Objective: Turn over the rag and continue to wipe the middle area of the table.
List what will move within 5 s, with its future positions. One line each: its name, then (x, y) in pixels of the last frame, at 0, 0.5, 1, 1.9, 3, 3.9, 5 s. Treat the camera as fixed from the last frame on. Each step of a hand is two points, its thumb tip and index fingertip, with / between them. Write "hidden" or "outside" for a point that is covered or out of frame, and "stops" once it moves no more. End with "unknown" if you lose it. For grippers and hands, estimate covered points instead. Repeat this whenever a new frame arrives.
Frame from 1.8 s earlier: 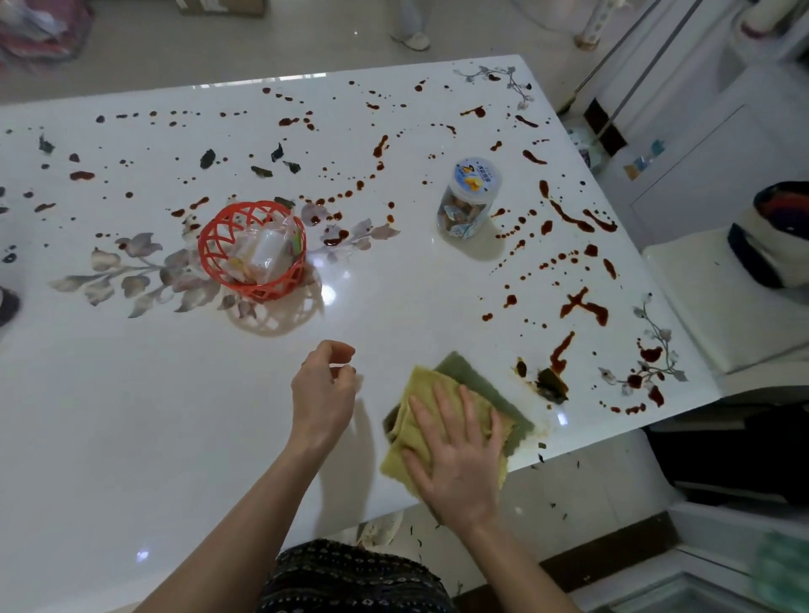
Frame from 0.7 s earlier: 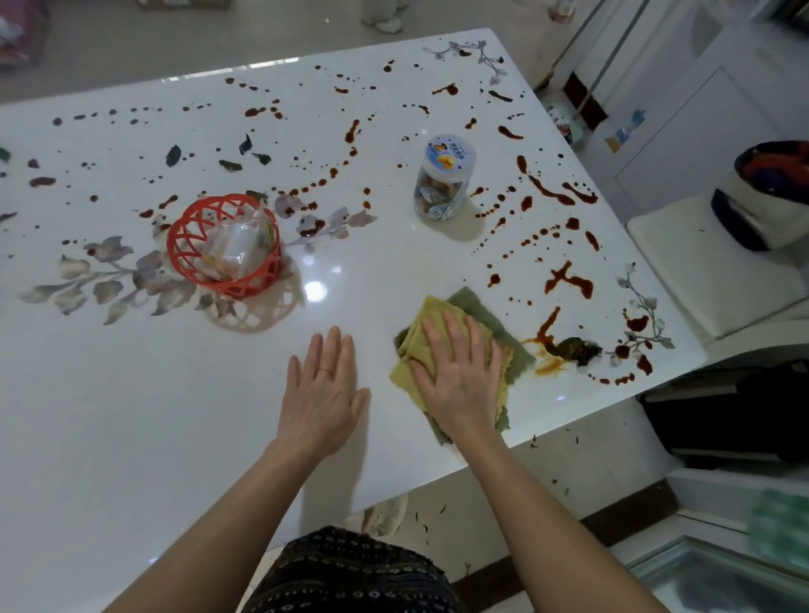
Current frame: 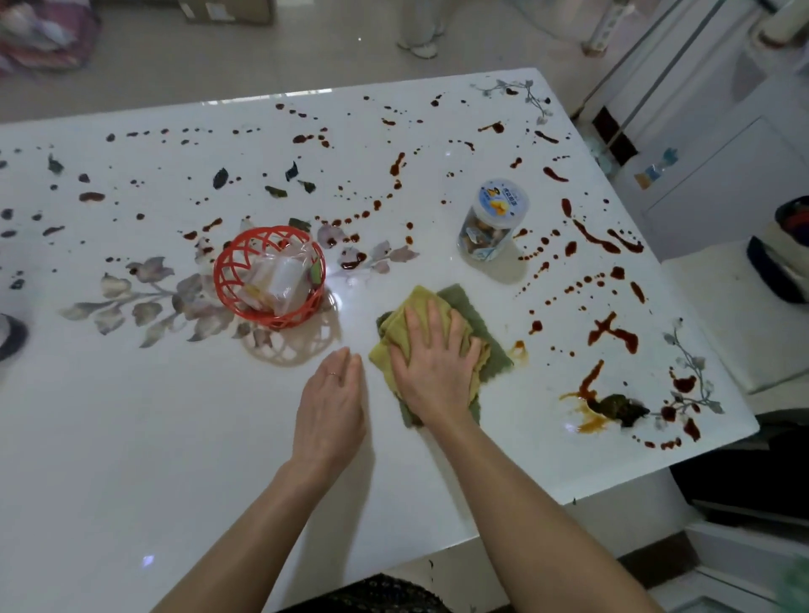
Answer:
yellow and green rag: (436, 349) (494, 319) (506, 350) (547, 401) (638, 436) (659, 419) (715, 396)
left hand: (340, 403)/(348, 362) (345, 378)/(354, 353) (373, 399)/(394, 354) (447, 453)/(461, 402) (471, 438)/(474, 377) (500, 428)/(485, 379) (562, 417)/(546, 370)
right hand: (393, 347)/(412, 312) (447, 319)/(466, 284) (462, 342)/(484, 315) (507, 429)/(504, 385) (606, 490)/(591, 442) (619, 435)/(614, 393) (673, 391)/(684, 353)

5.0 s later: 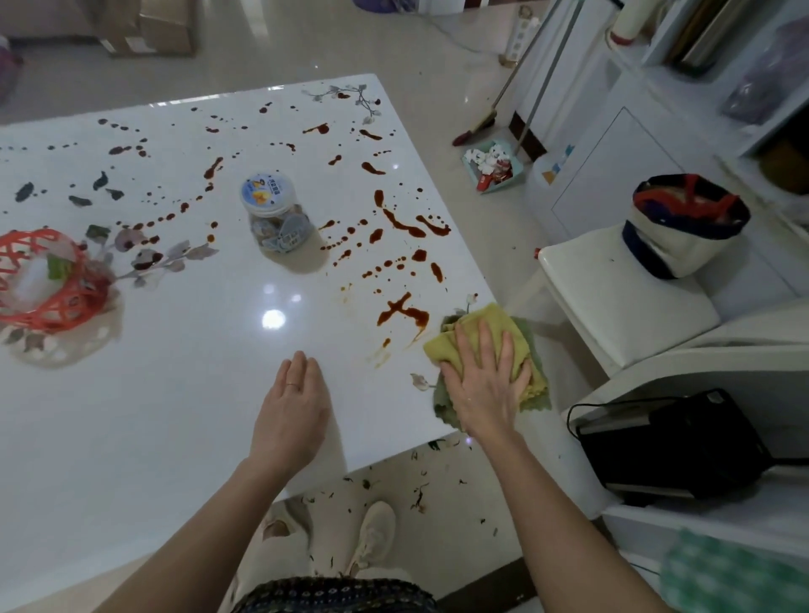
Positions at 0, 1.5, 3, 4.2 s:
yellow and green rag: (487, 363) (472, 389) (372, 334) (422, 304)
left hand: (322, 394)/(309, 349) (323, 394)/(309, 345) (313, 417)/(308, 367) (323, 394)/(317, 358)
right hand: (446, 361)/(464, 324) (432, 384)/(458, 361) (348, 354)/(335, 320) (389, 317)/(393, 285)

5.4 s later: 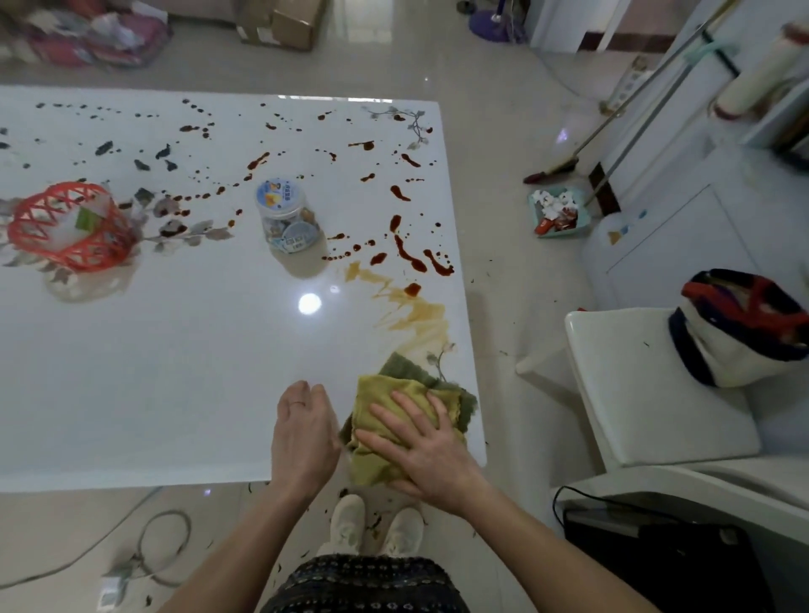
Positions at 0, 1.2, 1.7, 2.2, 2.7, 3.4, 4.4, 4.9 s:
yellow and green rag: (407, 420) (436, 362) (432, 364) (413, 360) (418, 344) (427, 303) (435, 271) (432, 280)
left hand: (314, 422)/(316, 398) (356, 428)/(337, 404) (357, 427)/(335, 392) (348, 433)/(329, 390) (362, 420)/(328, 387) (388, 369)/(332, 363) (387, 357)/(331, 361) (389, 350)/(332, 361)
right hand: (383, 481)/(364, 426) (441, 375)/(414, 351) (418, 403)/(398, 370) (404, 384)/(377, 365) (417, 383)/(387, 359) (419, 329)/(399, 310) (425, 298)/(402, 278) (435, 307)/(411, 300)

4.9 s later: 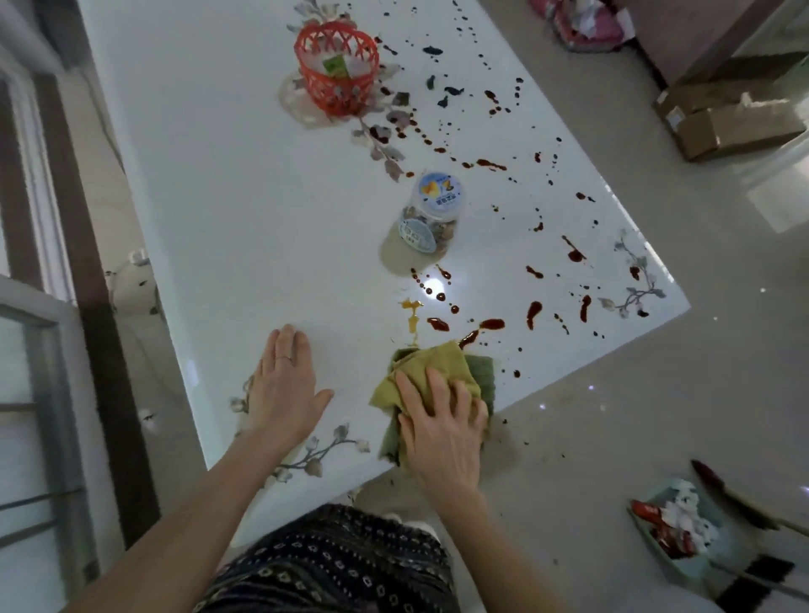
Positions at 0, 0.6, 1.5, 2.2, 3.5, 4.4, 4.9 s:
yellow and green rag: (436, 394) (459, 368) (425, 342) (423, 323) (468, 317) (493, 335) (474, 378)
left hand: (332, 380)/(294, 326) (340, 375)/(293, 326) (340, 374)/(291, 325) (342, 372)/(291, 324) stops
right hand: (404, 410)/(405, 380) (442, 387)/(431, 349) (409, 356)/(389, 321) (406, 350)/(388, 299) (444, 327)/(434, 278) (469, 348)/(467, 301) (461, 402)/(436, 365)

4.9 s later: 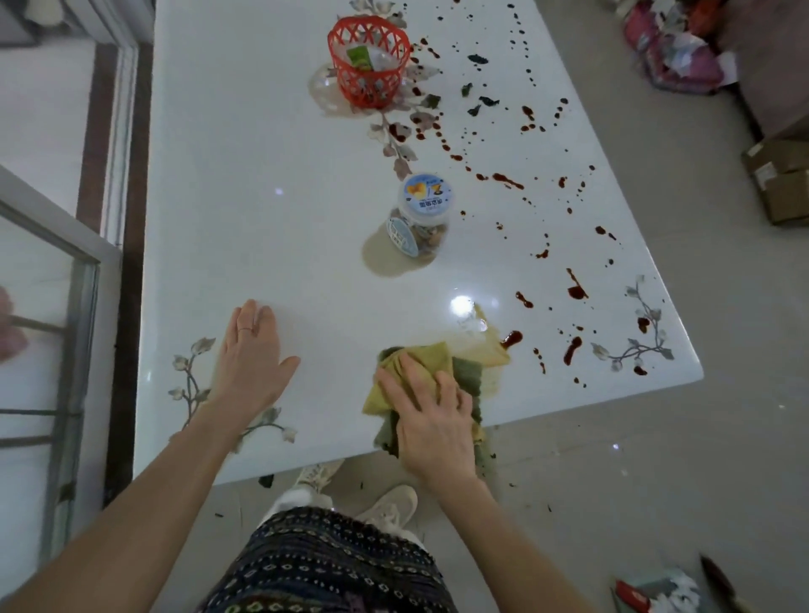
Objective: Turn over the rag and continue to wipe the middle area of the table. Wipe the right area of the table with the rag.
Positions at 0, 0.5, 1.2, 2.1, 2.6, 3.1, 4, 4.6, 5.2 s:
yellow and green rag: (425, 396) (458, 400) (541, 400) (470, 372) (485, 340) (493, 323) (497, 374) (549, 373) (479, 363)
left hand: (296, 353)/(260, 304) (334, 386)/(311, 344) (357, 408)/(343, 370) (381, 369)/(372, 336) (389, 352)/(382, 320) (392, 352)/(385, 319) (391, 356)/(387, 316) (390, 357)/(389, 317) (389, 363)/(388, 320)
right hand: (405, 417)/(388, 373) (427, 442)/(411, 398) (533, 425)/(505, 384) (440, 387)/(435, 346) (456, 352)/(449, 315) (461, 326)/(461, 288) (471, 399)/(458, 358) (525, 383)/(516, 345) (552, 346)/(549, 317)

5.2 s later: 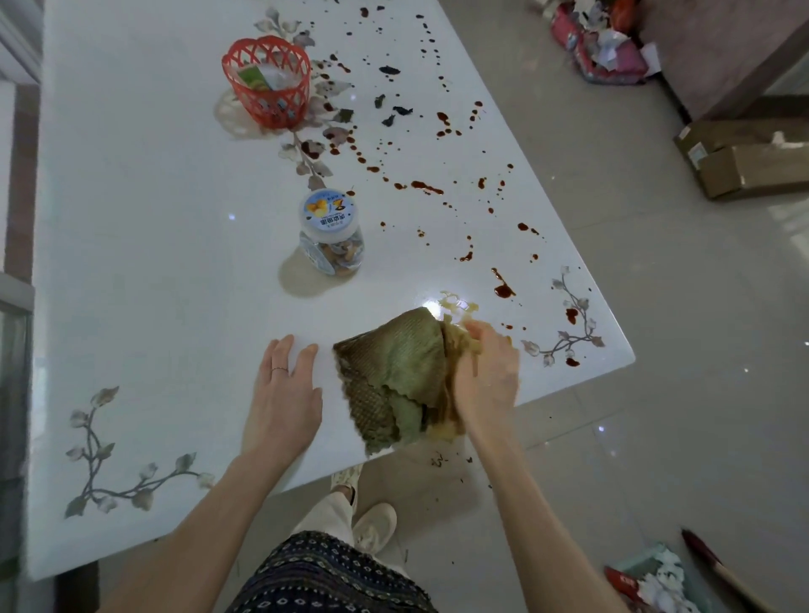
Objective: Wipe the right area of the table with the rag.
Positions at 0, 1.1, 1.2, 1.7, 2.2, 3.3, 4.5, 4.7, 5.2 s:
yellow and green rag: (402, 377) (427, 380) (427, 378) (424, 383) (445, 379) (474, 388) (479, 370) (418, 368) (439, 343)
left hand: (312, 388)/(308, 344) (313, 385)/(308, 341) (313, 386)/(308, 342) (314, 385)/(309, 341) (315, 384)/(308, 342) (318, 381)/(309, 340) (318, 381)/(310, 342) (324, 380)/(313, 343) (333, 361)/(330, 326)
right hand: (472, 351)/(467, 322) (419, 389)/(422, 345) (414, 384)/(427, 345) (443, 364)/(444, 348) (415, 361)/(431, 330) (437, 379)/(456, 348) (446, 353)/(455, 325) (379, 371)/(382, 336) (401, 331)/(416, 303)

